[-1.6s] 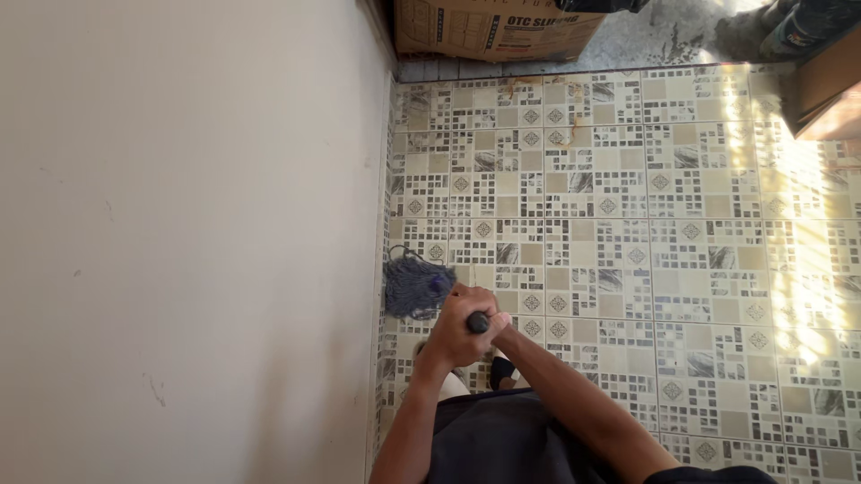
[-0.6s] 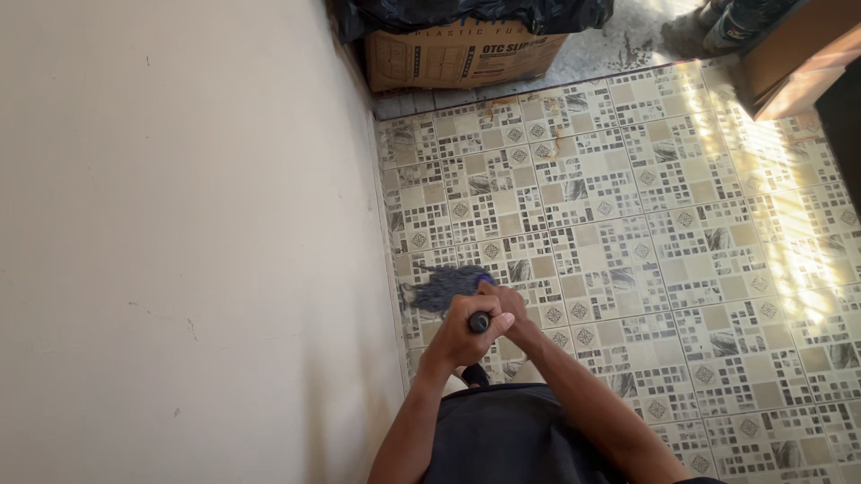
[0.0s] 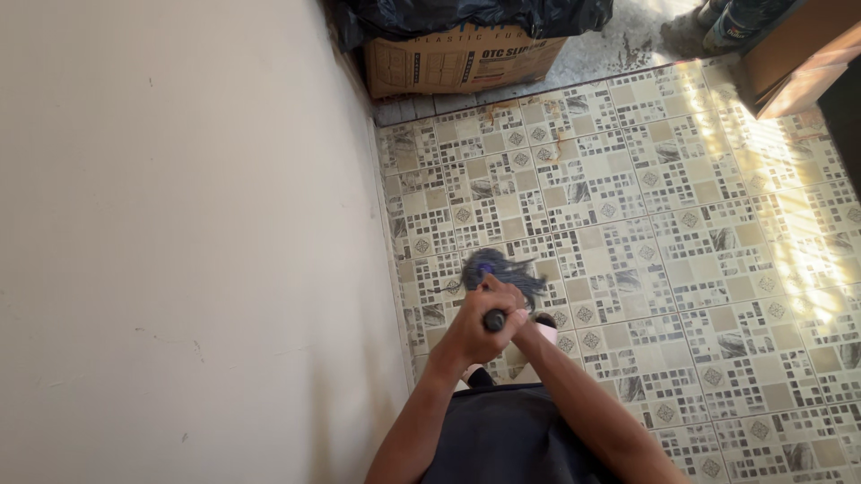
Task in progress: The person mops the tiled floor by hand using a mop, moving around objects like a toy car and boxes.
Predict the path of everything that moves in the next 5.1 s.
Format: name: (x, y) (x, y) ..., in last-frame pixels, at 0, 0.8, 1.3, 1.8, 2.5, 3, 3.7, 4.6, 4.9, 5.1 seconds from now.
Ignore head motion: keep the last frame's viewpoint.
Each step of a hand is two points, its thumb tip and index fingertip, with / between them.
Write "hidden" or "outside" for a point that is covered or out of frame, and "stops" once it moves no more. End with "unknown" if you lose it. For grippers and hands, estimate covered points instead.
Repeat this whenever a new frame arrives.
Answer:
string mop with grey head and metal handle: (487, 272) (595, 237) (456, 262) (546, 214) (434, 208) (537, 204) (528, 165) (440, 177) (497, 147) (495, 142)
left hand: (521, 316)/(507, 331) (568, 260)/(556, 278) (592, 262)/(586, 272) (542, 228)/(528, 249) (499, 223)/(484, 235) (481, 216)/(473, 229) (545, 170)/(533, 185) (551, 164)/(541, 178) (520, 133)/(507, 151) (493, 126)/(483, 146)
right hand: (480, 291)/(486, 288) (541, 266)/(548, 261) (492, 276)/(494, 276) (506, 255)/(513, 244) (448, 233)/(454, 235) (495, 235)/(499, 228) (511, 206)/(519, 199) (469, 199)/(471, 203) (478, 196)/(490, 190) (466, 192)/(477, 185)

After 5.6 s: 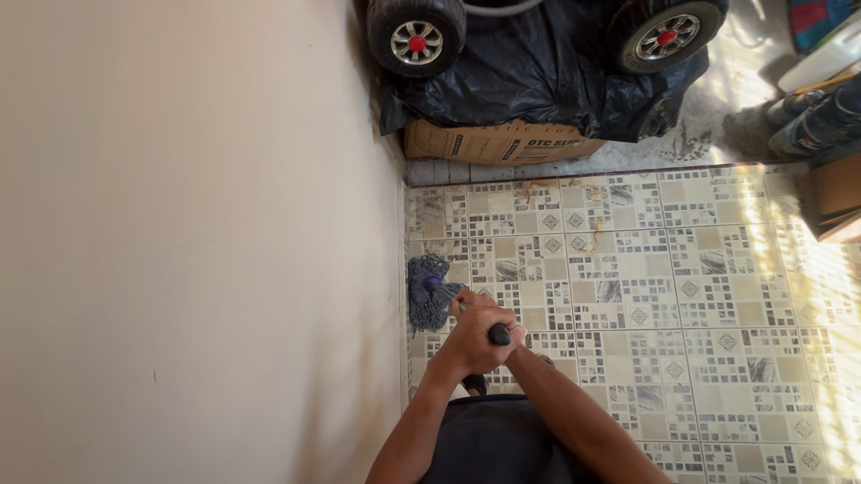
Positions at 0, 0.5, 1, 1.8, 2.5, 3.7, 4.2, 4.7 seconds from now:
string mop with grey head and metal handle: (435, 286) (567, 278) (469, 243) (588, 233) (506, 221) (531, 202) (477, 169) (585, 166)
left hand: (519, 333)/(505, 340) (508, 306)/(495, 320) (575, 310)/(575, 311) (581, 246)/(568, 262) (545, 233)/(532, 249) (475, 195)/(468, 210) (532, 197)/(522, 208) (556, 164)/(543, 179)
right hand: (454, 306)/(461, 307) (521, 297)/(528, 288) (487, 282)/(494, 281) (536, 261)/(544, 256) (496, 260)/(501, 251) (500, 230)/(505, 222) (479, 200)/(486, 201) (542, 200)/(549, 193)

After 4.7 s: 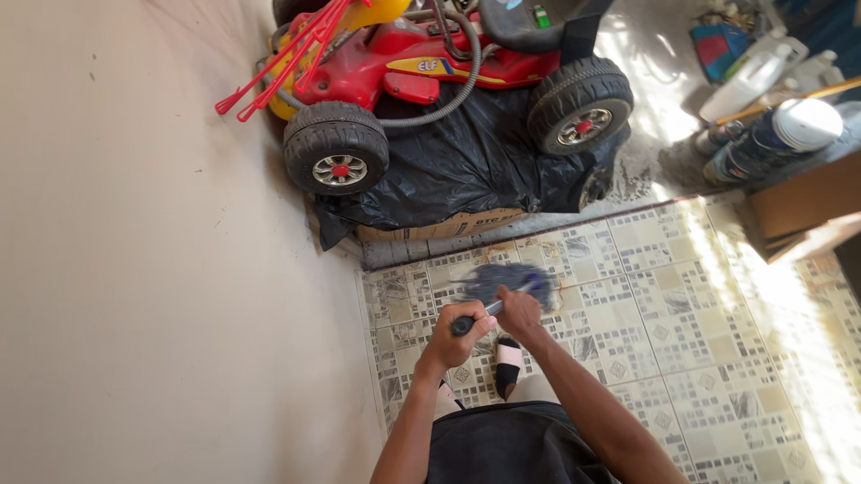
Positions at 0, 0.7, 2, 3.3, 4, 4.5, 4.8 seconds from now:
string mop with grey head and metal handle: (527, 286) (402, 313) (356, 264) (440, 246) (430, 257) (481, 256) (582, 277)
left hand: (492, 320)/(482, 334) (515, 311)/(508, 323) (423, 286)/(415, 295) (482, 276)/(471, 283) (453, 281)/(441, 298) (539, 281)/(520, 287) (566, 278)/(550, 285)
right hand: (494, 305)/(500, 297) (432, 320)/(439, 322) (384, 284)/(389, 286) (448, 274)/(455, 274) (414, 289)/(423, 289) (486, 281)/(484, 279) (537, 294)/(550, 288)

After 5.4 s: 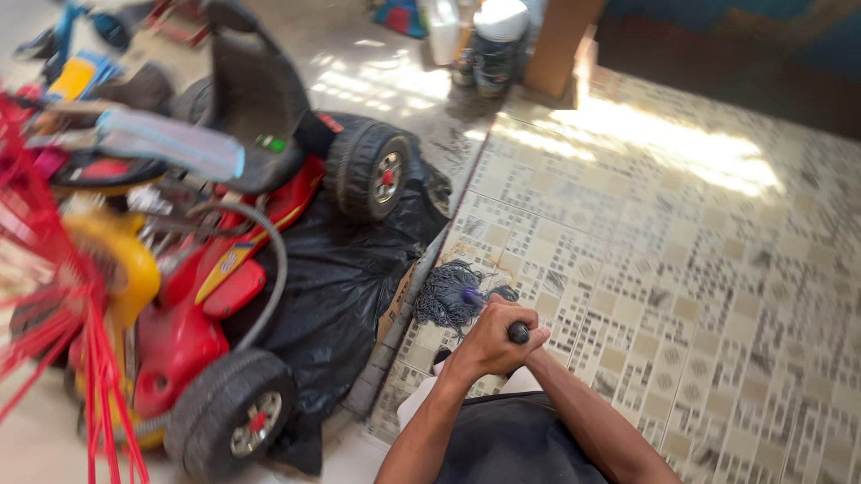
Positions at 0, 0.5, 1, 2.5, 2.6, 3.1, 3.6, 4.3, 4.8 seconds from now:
string mop with grey head and metal handle: (468, 294) (569, 347) (528, 348) (558, 371) (585, 388) (465, 310) (517, 351) (482, 308) (601, 313)
left hand: (546, 333)/(530, 334) (554, 385)/(539, 389) (567, 430)/(553, 428) (577, 433)/(553, 436) (555, 411)/(530, 414) (523, 386)/(510, 389) (472, 341)/(450, 347) (518, 367)/(507, 365) (577, 349)/(561, 353)
right hand: (484, 309)/(489, 317) (543, 358)/(554, 358) (505, 356)/(511, 358) (526, 372)/(539, 381) (529, 372)/(541, 371) (468, 321)/(474, 325) (478, 337)/(486, 339) (476, 326)/(484, 328) (547, 314)/(556, 316)

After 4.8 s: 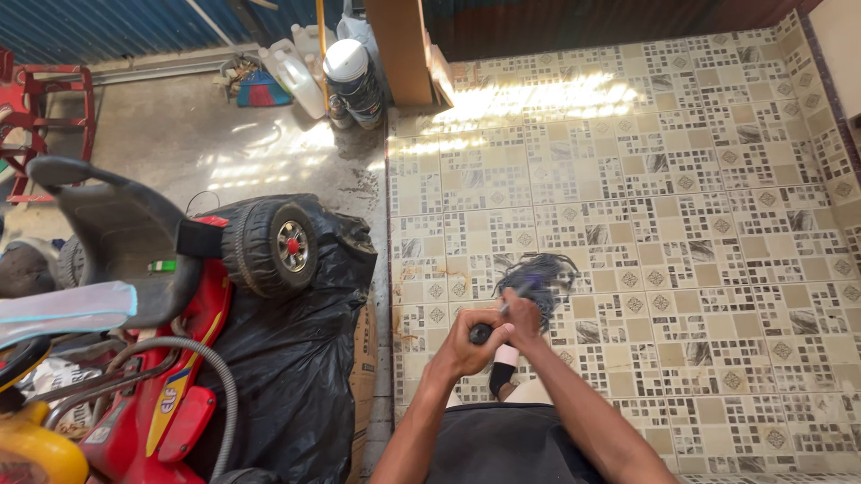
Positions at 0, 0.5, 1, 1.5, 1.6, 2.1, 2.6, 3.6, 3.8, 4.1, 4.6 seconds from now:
string mop with grey head and metal handle: (530, 282) (467, 269) (580, 275) (415, 260) (409, 258) (444, 239) (400, 224) (461, 191) (520, 180) (554, 183) (408, 176)
left hand: (510, 328)/(500, 338) (563, 311)/(544, 317) (544, 310)/(532, 324) (508, 302)/(493, 309) (491, 294)/(479, 298) (428, 266)/(425, 276) (452, 257)/(442, 262) (550, 186)/(534, 196) (538, 175)/(517, 191) (535, 177)/(515, 192) (507, 162)/(496, 169)
right hand: (495, 302)/(504, 300) (487, 295)/(491, 292) (531, 299)/(538, 297) (440, 288)/(441, 282) (434, 284)/(437, 282) (434, 264)/(441, 262) (425, 254)/(431, 254) (479, 213)/(486, 212) (508, 213)/(517, 210) (516, 212)/(524, 209) (437, 204)/(445, 204)

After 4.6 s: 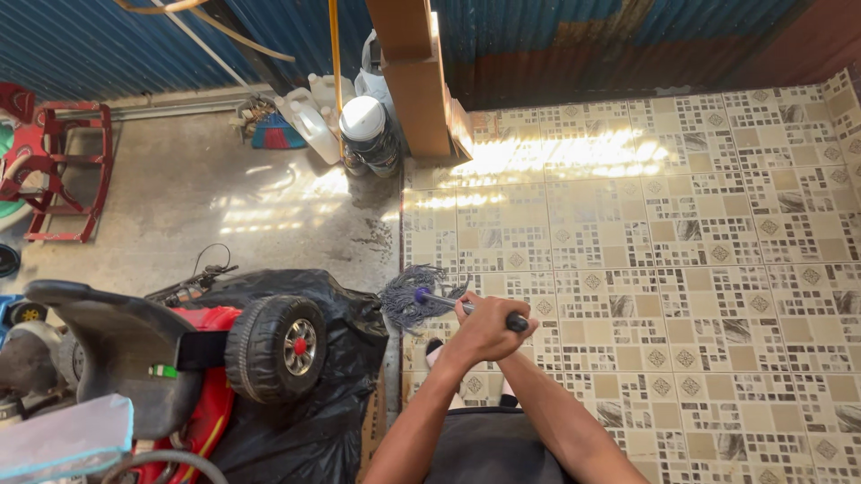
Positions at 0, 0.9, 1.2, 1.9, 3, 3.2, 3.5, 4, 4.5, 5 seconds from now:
string mop with grey head and metal handle: (425, 296) (396, 249) (432, 251) (509, 235) (515, 214) (447, 216) (458, 205) (493, 187) (417, 178) (542, 172)
left hand: (538, 322)/(525, 323) (476, 286)/(460, 294) (481, 274)/(466, 282) (553, 250)/(532, 259) (576, 221)/(558, 232) (565, 226)/(550, 233) (521, 200)/(501, 215) (473, 176)/(455, 192) (498, 188)/(475, 197) (526, 166)/(510, 183)
right hand: (455, 308)/(463, 307) (428, 273)/(435, 276) (456, 268)/(460, 275) (496, 263)/(506, 258) (506, 238)/(514, 242) (477, 236)/(481, 239) (474, 223)/(479, 225) (468, 218)/(477, 214) (447, 207)/(454, 209) (520, 207)/(529, 203)

